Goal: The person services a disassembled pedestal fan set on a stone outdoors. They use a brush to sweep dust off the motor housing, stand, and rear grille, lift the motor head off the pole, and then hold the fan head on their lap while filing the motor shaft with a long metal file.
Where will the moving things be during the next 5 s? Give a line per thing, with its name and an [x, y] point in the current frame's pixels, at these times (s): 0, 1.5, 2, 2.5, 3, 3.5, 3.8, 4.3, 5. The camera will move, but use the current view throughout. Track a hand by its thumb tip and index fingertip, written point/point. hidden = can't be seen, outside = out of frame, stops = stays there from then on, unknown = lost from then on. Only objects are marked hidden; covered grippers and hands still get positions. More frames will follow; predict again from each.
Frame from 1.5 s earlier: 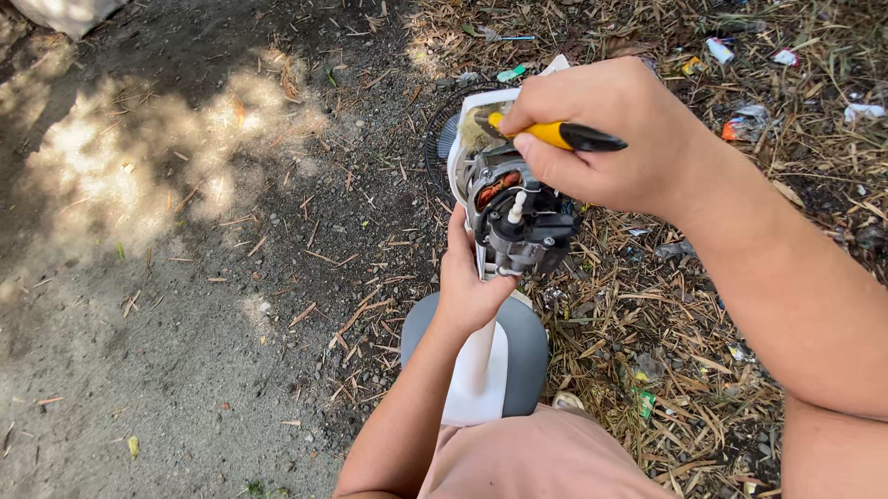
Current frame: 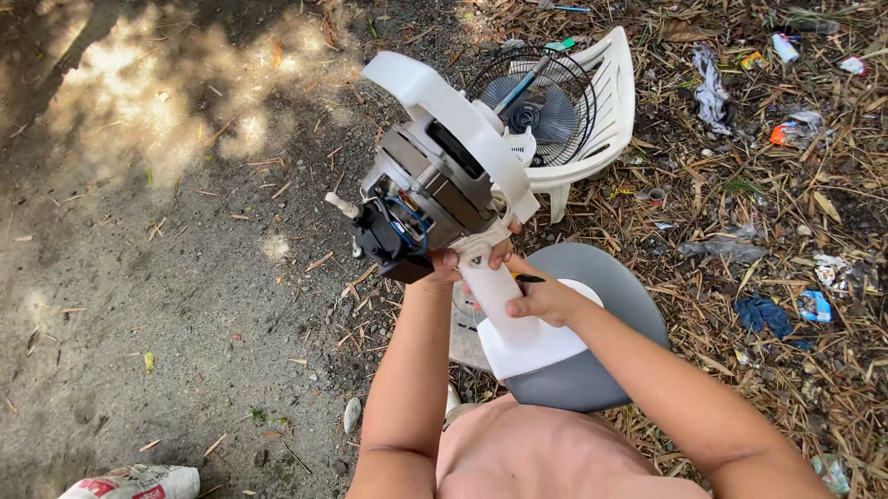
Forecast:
white fan body with grey base: [479, 263] [509, 252] [476, 251] [471, 250] [456, 236] [456, 245] [452, 250] [452, 241] [478, 242]
yellow-handled paintbrush: [524, 279] [730, 206] [562, 242] [577, 227] [535, 275] [533, 279] [543, 295] [546, 334] [513, 328]
left hand: [446, 265]/[486, 194] [505, 253]/[510, 223] [455, 205]/[466, 183] [455, 209]/[468, 183] [424, 210]/[470, 184] [410, 203]/[470, 181] [399, 209]/[451, 180] [415, 203]/[447, 209] [450, 197]/[468, 198]
right hand: [503, 310]/[484, 263] [789, 246]/[745, 218] [612, 270]/[584, 239] [595, 249]/[570, 226] [553, 296]/[542, 272] [542, 297]/[528, 281] [548, 307]/[535, 289] [557, 334]/[545, 322] [522, 329]/[517, 321]

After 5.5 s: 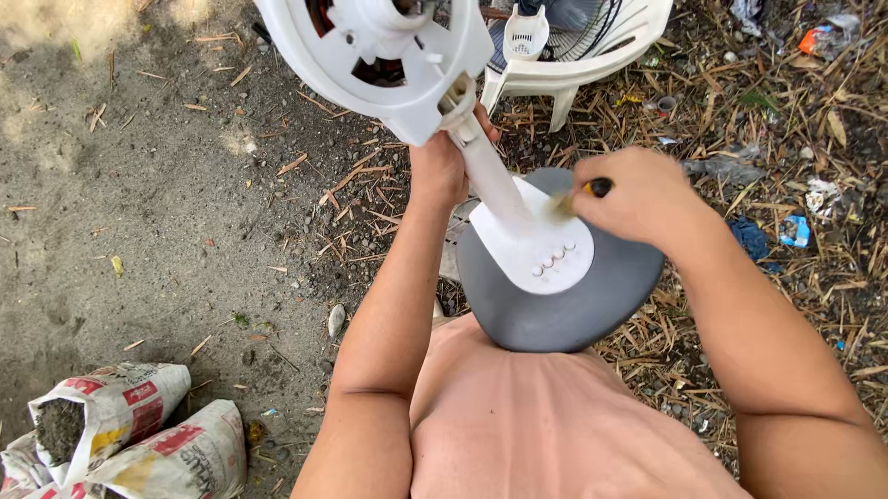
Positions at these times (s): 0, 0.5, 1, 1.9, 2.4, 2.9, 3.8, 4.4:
white fan body with grey base: [475, 152] [480, 149] [480, 157] [480, 151] [485, 143] [472, 143] [515, 163] [512, 159]
yellow-handled paintbrush: [580, 194] [573, 236] [653, 198] [590, 230] [616, 135] [574, 122] [671, 78] [586, 113]
left hand: [440, 93]/[470, 97] [437, 94]/[477, 96] [452, 98]/[480, 97] [450, 98]/[480, 112] [450, 95]/[484, 100] [448, 84]/[480, 93] [507, 108]/[529, 115] [514, 97]/[531, 108]
right hand: [567, 214]/[567, 211] [591, 217]/[583, 216] [624, 216]/[619, 211] [592, 212]/[591, 214] [618, 142]/[618, 130] [588, 185]/[603, 138] [688, 181]/[711, 110] [612, 177]/[614, 127]

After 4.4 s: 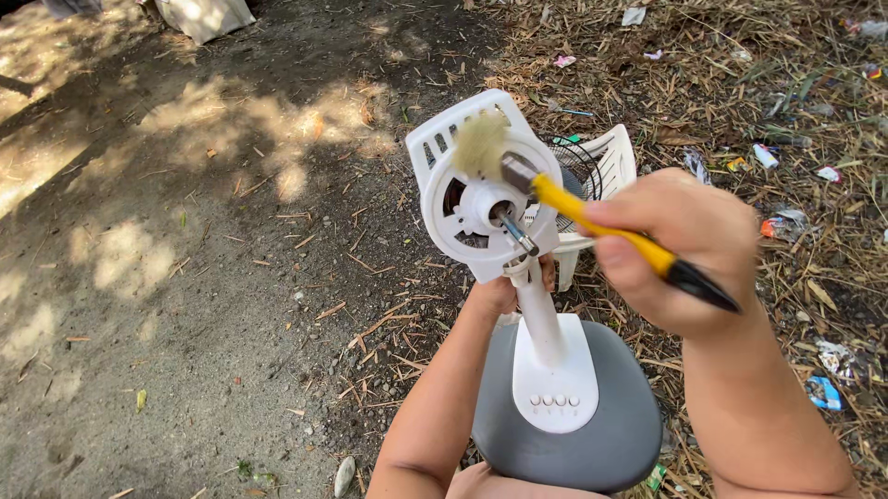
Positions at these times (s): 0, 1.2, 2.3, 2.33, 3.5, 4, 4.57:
white fan body with grey base: [531, 294] [530, 302] [581, 291] [582, 290] [585, 290] [585, 292] [596, 288]
yellow-handled paintbrush: [583, 215] [603, 152] [607, 60] [607, 59] [609, 53] [605, 56] [625, 45]
left hand: [531, 245]/[544, 255] [538, 260]/[557, 277] [594, 252]/[605, 276] [594, 252]/[606, 275] [595, 248]/[607, 273] [591, 247]/[604, 270] [597, 244]/[617, 263]
right hand: [605, 250]/[602, 224] [598, 183]/[611, 160] [638, 81]/[635, 59] [637, 81]/[634, 58] [648, 75]/[651, 60] [644, 80]/[641, 53] [662, 72]/[662, 47]

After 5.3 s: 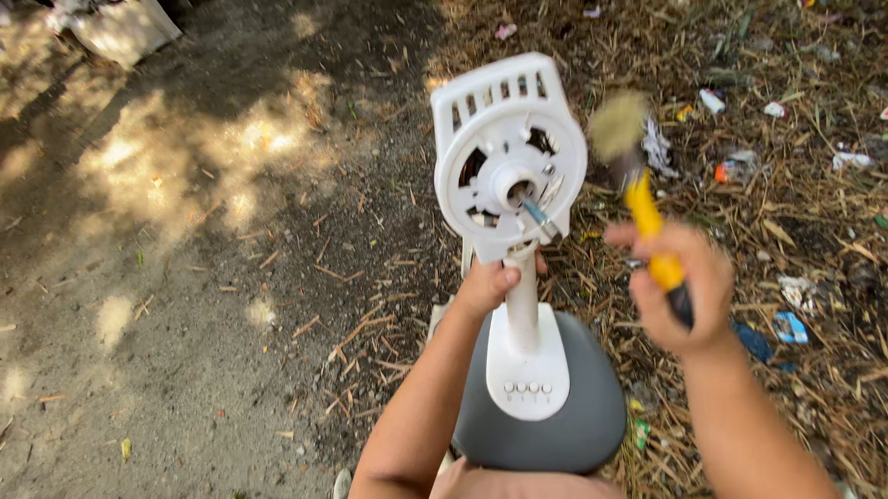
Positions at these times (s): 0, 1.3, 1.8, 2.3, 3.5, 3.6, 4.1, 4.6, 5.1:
white fan body with grey base: [522, 277] [345, 302] [376, 325] [412, 309] [451, 269] [452, 282] [491, 304] [504, 341] [503, 375]
yellow-handled paintbrush: [644, 211] [590, 438] [541, 476] [486, 480] [313, 436] [307, 427] [352, 440] [486, 428] [488, 429]
left hand: [515, 274]/[536, 246] [351, 291]/[343, 273] [385, 321]/[384, 300] [436, 306]/[438, 298] [472, 275]/[481, 268] [473, 287]/[480, 281] [500, 323]/[508, 321] [517, 385]/[532, 387] [514, 417]/[535, 423]
right hand: [635, 269]/[647, 237] [566, 473]/[582, 456] outside/[536, 486] [455, 479]/[465, 480] [301, 401]/[302, 408] [295, 397]/[298, 402] [343, 411]/[333, 423] [486, 427]/[499, 442] [490, 428]/[511, 442]

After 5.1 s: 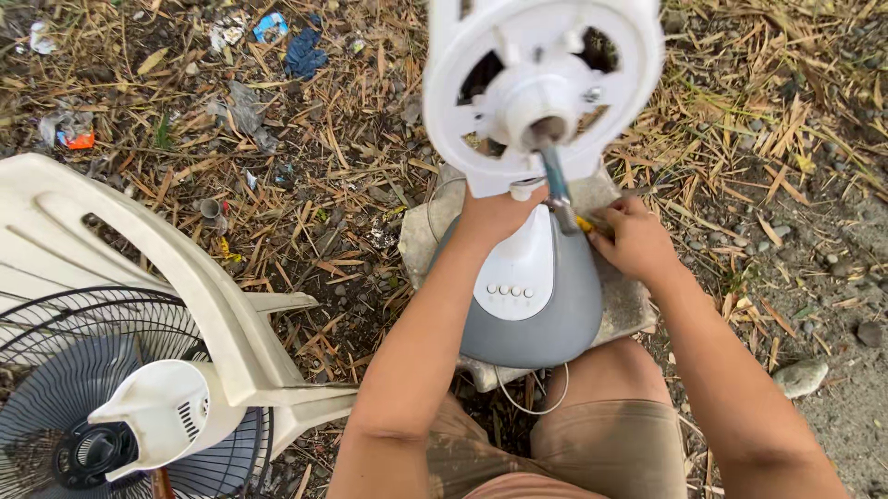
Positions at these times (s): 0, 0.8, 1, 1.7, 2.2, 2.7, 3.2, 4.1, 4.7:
white fan body with grey base: [524, 208] [523, 233] [507, 222] [391, 427] stops
white vented plastic motor cover: [164, 412] [164, 412] [164, 412] [164, 412] [164, 412] [197, 442] [206, 434] [202, 401] [174, 406]
left hand: [566, 171]/[555, 141] [544, 166]/[530, 135] [508, 203]/[489, 170] [252, 388]/[239, 387] [253, 404]/[249, 390] [294, 427]/[290, 412] [285, 368]/[281, 351] [273, 339]/[277, 331] [146, 426]/[144, 407]
right hand: [578, 227]/[576, 194] [516, 163]/[506, 106] [512, 166]/[519, 127] [580, 214]/[600, 182] [475, 322]/[452, 298] [320, 387]/[302, 374] [272, 408]/[265, 401] [256, 385]/[246, 374] [254, 354]/[253, 343]

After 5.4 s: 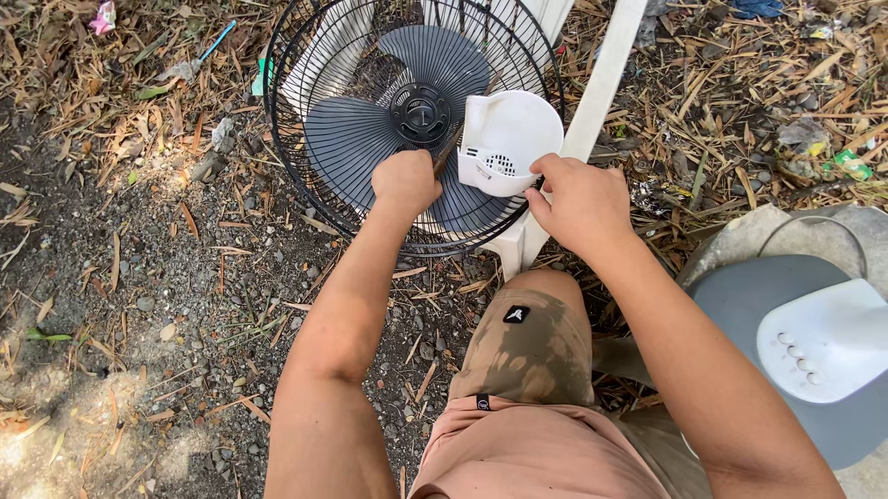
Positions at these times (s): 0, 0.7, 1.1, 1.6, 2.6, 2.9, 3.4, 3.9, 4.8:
long screwdriver with brown handle: [445, 155] [414, 79] [584, 134] [707, 322] [713, 375] [697, 370] [694, 367] stops
small metal screw: hidden hidden hidden hidden hidden [842, 261] outside outside hidden
left hand: [445, 181]/[425, 165] [434, 116]/[416, 125] [579, 212]/[568, 212] [640, 361]/[657, 358] [763, 301]/[780, 291] [829, 275]/[856, 252] outside outside outside
right hand: [516, 182]/[524, 159] [519, 178]/[523, 144] [601, 190]/[580, 160] [692, 357]/[673, 353] [702, 389]/[683, 389] [687, 380]/[680, 397] [684, 379]/[677, 395] [684, 375]/[680, 394] [682, 371]/[680, 390]

